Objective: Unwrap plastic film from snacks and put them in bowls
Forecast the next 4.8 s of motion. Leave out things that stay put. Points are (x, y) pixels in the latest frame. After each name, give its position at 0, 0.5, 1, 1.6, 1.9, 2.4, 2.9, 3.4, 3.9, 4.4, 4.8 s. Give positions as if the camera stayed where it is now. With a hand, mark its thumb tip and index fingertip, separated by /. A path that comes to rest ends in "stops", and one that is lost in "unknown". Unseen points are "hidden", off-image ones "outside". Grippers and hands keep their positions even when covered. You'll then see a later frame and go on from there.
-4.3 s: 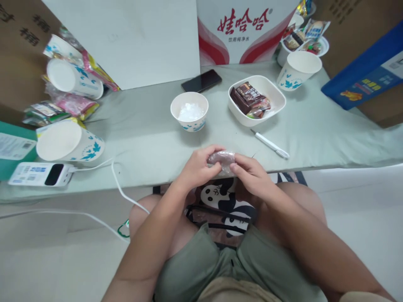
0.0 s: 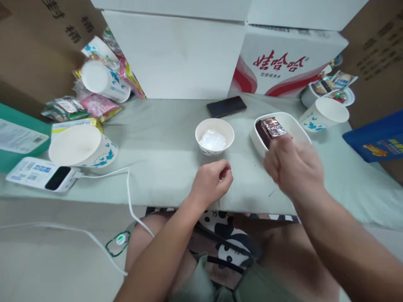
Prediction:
pink wafer packet: (101, 107) (101, 107) (101, 107) (101, 107) (101, 107) (101, 107) (101, 107) (106, 117) (142, 142) (222, 177) (247, 181)
clear plastic film: hidden hidden hidden hidden hidden hidden hidden (96, 118) (136, 142) (223, 175) (247, 179)
left hand: (227, 171)/(228, 176) (230, 167)/(231, 172) (232, 164)/(233, 168) (230, 160)/(228, 170) (209, 152)/(214, 153) (165, 163)/(161, 163) (108, 161)/(106, 145) (104, 163)/(104, 146) (112, 155)/(111, 146) (174, 157)/(173, 154) (239, 175)/(243, 167)
right hand: (269, 131)/(266, 159) (230, 119)/(221, 106) (225, 121)/(231, 112) (268, 163)/(261, 180) (253, 164)/(247, 170) (243, 178)/(235, 185) (115, 128)/(98, 120) (125, 134)/(115, 127) (141, 150)/(145, 134) (214, 195)/(216, 168) (250, 191)/(249, 171)

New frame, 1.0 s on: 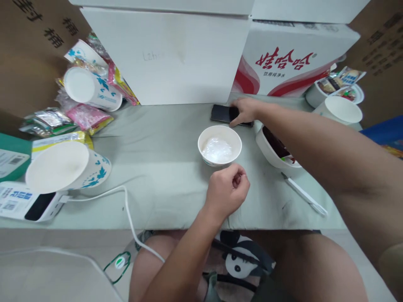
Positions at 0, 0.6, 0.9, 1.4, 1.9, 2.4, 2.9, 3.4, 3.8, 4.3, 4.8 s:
pink wafer packet: (87, 117) (87, 117) (87, 117) (87, 117) (87, 117) (97, 129) (138, 156) (236, 198) (262, 196) (259, 186) (260, 187)
clear plastic film: hidden hidden hidden hidden hidden (86, 131) (133, 157) (237, 193) (260, 193) (257, 185) (259, 186)
white utility knife: (305, 195) (305, 195) (305, 195) (305, 195) (305, 195) (305, 195) (305, 195) (305, 195) (305, 195) (302, 188) (297, 197)
left hand: (244, 178)/(246, 183) (243, 175)/(240, 186) (218, 167)/(223, 167) (168, 186)/(164, 187) (99, 188)/(97, 166) (95, 190)/(94, 168) (102, 183)/(101, 170) (180, 181)/(177, 175) (252, 189)/(255, 179) (264, 198)/(258, 178) (262, 190)/(260, 181)
right hand: (228, 125)/(234, 115) (289, 178)/(279, 195) (268, 177)/(259, 182) (260, 196)/(253, 207) (108, 142)/(88, 134) (121, 146)/(109, 139) (138, 166)/(142, 146) (228, 219)/(230, 188) (267, 207)/(263, 184) (310, 197)/(306, 191) (301, 200)/(288, 203)

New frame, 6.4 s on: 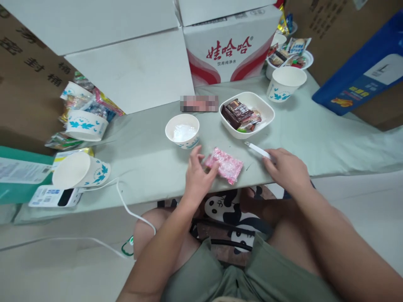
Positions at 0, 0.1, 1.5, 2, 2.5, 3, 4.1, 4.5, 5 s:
pink wafer packet: (225, 165) (228, 167) (228, 164) (213, 172) (210, 171) (238, 158) (257, 103) (261, 104) (261, 104)
clear plastic film: (225, 165) (228, 167) (226, 162) (201, 173) (191, 154) (186, 160) (190, 180) (180, 196) (192, 193)
white utility knife: (259, 151) (261, 152) hidden (271, 160) stops
left hand: (216, 164)/(202, 147) (213, 161)/(201, 148) (198, 155)/(200, 161) (189, 143)/(187, 152) (159, 133)/(162, 147) (138, 137)/(141, 149) (138, 148)/(143, 157) (135, 156)/(143, 166) (155, 160)/(161, 172)
right hand: (266, 157)/(263, 154) (268, 155)/(265, 149) (252, 154)/(248, 157) (223, 173)/(207, 160) (222, 173)/(212, 167) (237, 165)/(236, 156) (251, 108)/(263, 99) (222, 155)/(224, 128) (208, 160)/(209, 143)

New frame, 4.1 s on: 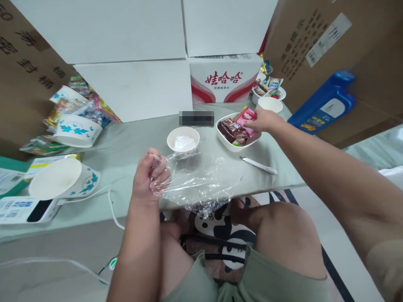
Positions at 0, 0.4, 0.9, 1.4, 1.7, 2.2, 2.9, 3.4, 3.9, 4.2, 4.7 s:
clear plastic film: (198, 185) (190, 199) (196, 199) (202, 193) (213, 195) (222, 173) (229, 179) (218, 175) (218, 182) (216, 182) (214, 186)
left hand: (154, 154)/(156, 163) (151, 161)/(154, 171) (164, 166)/(167, 179) (159, 157)/(157, 168) (173, 153)/(170, 158) (195, 165)/(193, 166) (179, 160)/(180, 169) (193, 175)/(188, 158) (179, 164)/(177, 150) (217, 175)/(211, 164) (203, 170)/(203, 160)
right hand: (244, 125)/(252, 119) (223, 164)/(224, 141) (208, 169)/(208, 154) (238, 170)/(239, 170) (237, 178)/(233, 173) (251, 154)/(247, 157) (266, 166)/(271, 171) (253, 160)/(252, 166) (220, 179)/(222, 181) (222, 174)/(221, 176) (228, 169)/(222, 163)

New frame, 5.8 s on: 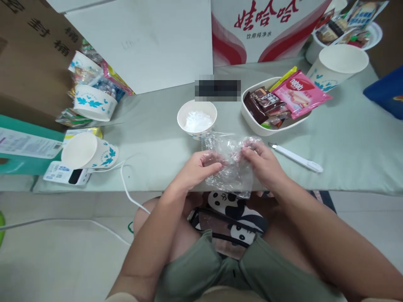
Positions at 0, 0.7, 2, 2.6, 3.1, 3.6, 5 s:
clear plastic film: (229, 163) (227, 158) (204, 162) hidden hidden hidden hidden
pink wafer packet: hidden hidden (113, 79) (113, 79) (113, 79) (113, 80) (237, 164)
clear plastic film: hidden hidden hidden hidden hidden (108, 82) (238, 165)
left hand: (225, 164)/(222, 160) (212, 157)/(214, 152) (187, 162)/(197, 161) (154, 152)/(159, 165) (105, 150)/(109, 169) (95, 136)/(105, 159) (221, 165)/(227, 150)
right hand: (236, 151)/(238, 152) (237, 168)/(233, 154) (208, 165)/(201, 161) unknown

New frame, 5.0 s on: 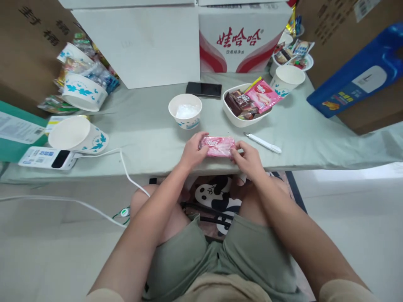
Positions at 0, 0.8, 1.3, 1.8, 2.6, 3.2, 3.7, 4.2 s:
clear plastic film: (219, 147) (225, 149) (240, 142) (238, 144) (234, 153) (224, 155) (218, 149) (225, 154)
left hand: (205, 147)/(210, 136) (205, 144)/(211, 140) (197, 136)/(205, 134) (197, 133)/(205, 131) (200, 131)/(205, 135) (199, 145)/(201, 129) (206, 146)/(202, 131) (209, 140)/(203, 140)
right hand: (230, 149)/(233, 154) (237, 146)/(240, 153) (256, 138)/(254, 147) (261, 138)/(260, 140) (244, 171)/(240, 172) (234, 152)/(233, 136) (231, 142)/(222, 136) (221, 152)/(221, 134)

